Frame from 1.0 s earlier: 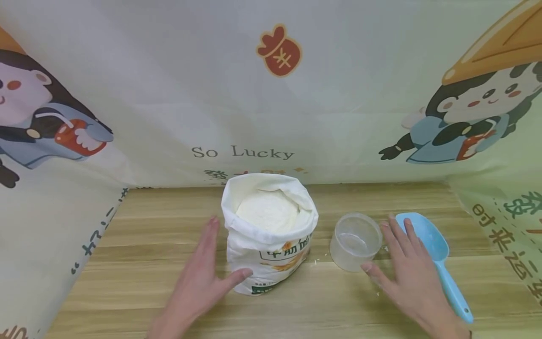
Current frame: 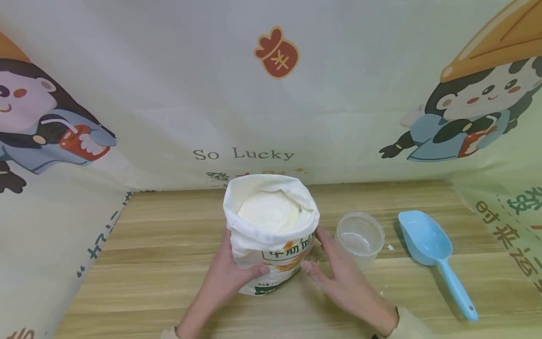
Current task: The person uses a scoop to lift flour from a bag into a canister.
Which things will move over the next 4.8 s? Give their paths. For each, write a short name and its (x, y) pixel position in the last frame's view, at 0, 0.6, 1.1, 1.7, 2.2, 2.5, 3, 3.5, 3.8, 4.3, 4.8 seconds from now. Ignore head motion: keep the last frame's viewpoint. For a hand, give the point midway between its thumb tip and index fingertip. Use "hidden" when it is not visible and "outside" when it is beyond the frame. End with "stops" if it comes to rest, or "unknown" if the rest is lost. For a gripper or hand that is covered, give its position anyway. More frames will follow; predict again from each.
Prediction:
light blue plastic scoop: (433, 247) (433, 247) (433, 247) (433, 247) (433, 247) (435, 249) (436, 250) (433, 248) (433, 248) (431, 245) (427, 226)
right hand: (300, 236) (300, 244) (331, 245) (424, 243) (425, 250) (426, 252) (424, 269) (426, 268) (426, 267) (429, 255) (425, 240)

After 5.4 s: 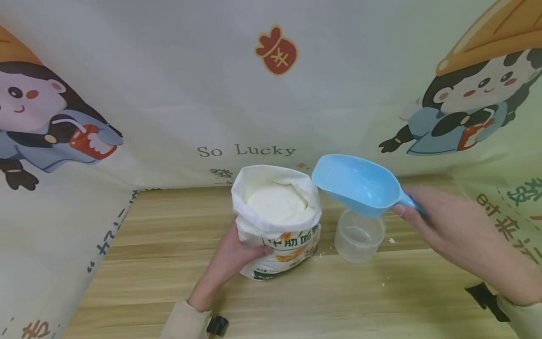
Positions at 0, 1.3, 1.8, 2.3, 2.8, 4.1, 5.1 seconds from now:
light blue plastic scoop: (367, 188) (315, 202) (303, 204) (292, 205) (286, 204) (288, 200) (315, 190)
right hand: (383, 206) (330, 204) (317, 207) (304, 209) (298, 210) (302, 206) (329, 199)

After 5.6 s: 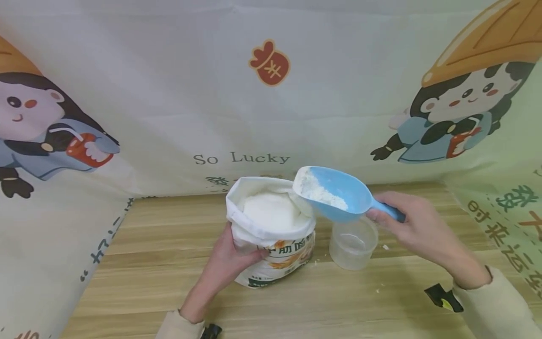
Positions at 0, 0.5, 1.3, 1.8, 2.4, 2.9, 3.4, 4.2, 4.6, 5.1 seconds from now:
light blue plastic scoop: (341, 196) (375, 209) (401, 231) (395, 231) (385, 226) (377, 225) (380, 225) (363, 203) (327, 198) (305, 202)
right hand: (353, 207) (384, 219) (408, 237) (409, 234) (390, 224) (389, 218) (394, 222) (380, 213) (345, 203) (325, 204)

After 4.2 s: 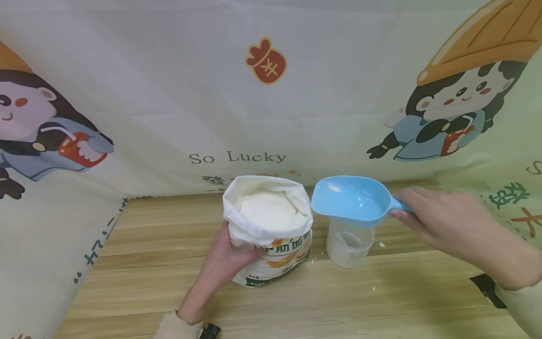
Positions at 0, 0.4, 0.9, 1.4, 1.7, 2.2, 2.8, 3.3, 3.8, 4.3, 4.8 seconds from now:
light blue plastic scoop: (360, 201) (324, 196) (303, 201) (297, 208) (292, 208) (286, 209) (284, 209) (281, 210) (280, 209) (277, 208) (275, 208)
right hand: (377, 211) (342, 201) (322, 202) (317, 200) (306, 200) (299, 202) (297, 204) (290, 210) stops

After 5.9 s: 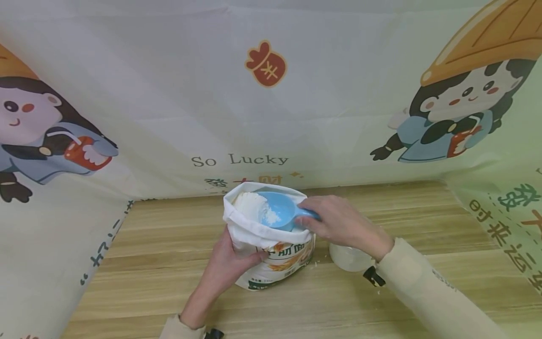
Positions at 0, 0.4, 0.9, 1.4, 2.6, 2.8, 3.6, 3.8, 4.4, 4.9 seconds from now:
light blue plastic scoop: (277, 209) (279, 207) (281, 207) (283, 207) (285, 201) (287, 200) (306, 192) (313, 191) (338, 192) (358, 199)
right hand: (288, 214) (292, 212) (295, 212) (296, 213) (301, 208) (303, 207) (319, 202) (325, 202) (347, 204) (366, 210)

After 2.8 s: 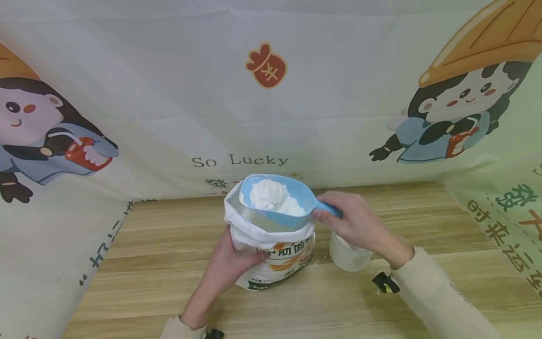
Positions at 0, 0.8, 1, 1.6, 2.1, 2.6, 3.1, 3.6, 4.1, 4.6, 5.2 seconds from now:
light blue plastic scoop: (287, 201) (306, 192) (312, 191) (338, 193) (358, 199) (377, 209) (390, 220) (399, 228) (398, 232) stops
right hand: (302, 208) (319, 203) (325, 202) (347, 204) (365, 210) (381, 218) (395, 227) (404, 232) stops

